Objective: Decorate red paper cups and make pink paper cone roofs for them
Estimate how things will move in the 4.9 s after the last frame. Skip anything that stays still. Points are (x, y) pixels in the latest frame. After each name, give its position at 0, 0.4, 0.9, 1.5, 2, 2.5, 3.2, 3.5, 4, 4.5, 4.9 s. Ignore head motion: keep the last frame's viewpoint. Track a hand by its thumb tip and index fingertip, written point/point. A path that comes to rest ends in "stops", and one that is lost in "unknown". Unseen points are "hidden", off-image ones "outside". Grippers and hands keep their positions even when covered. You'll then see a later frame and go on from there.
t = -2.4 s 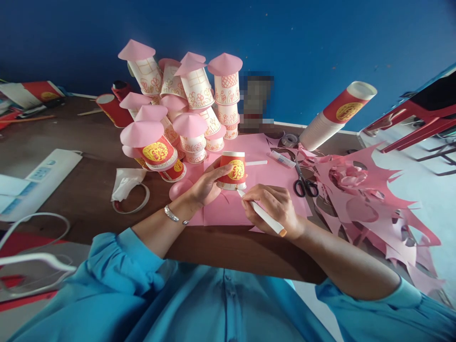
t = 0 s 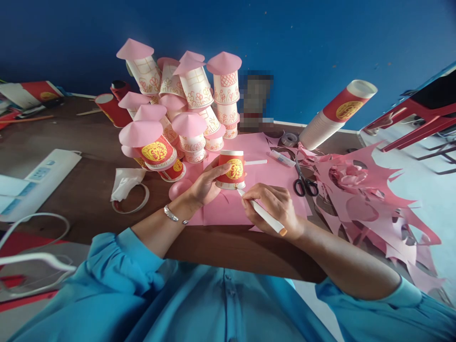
left hand: (231, 164)/(238, 155) (227, 159)/(231, 159) (228, 160)/(234, 160) (222, 155)/(238, 159) (228, 161)/(231, 162) (229, 162)/(230, 160) (229, 161)/(234, 158) stops

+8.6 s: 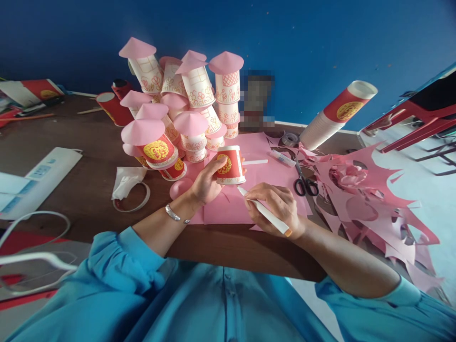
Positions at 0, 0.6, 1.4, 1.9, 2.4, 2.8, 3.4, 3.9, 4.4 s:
left hand: (227, 156)/(238, 157) (233, 163)/(235, 160) stops

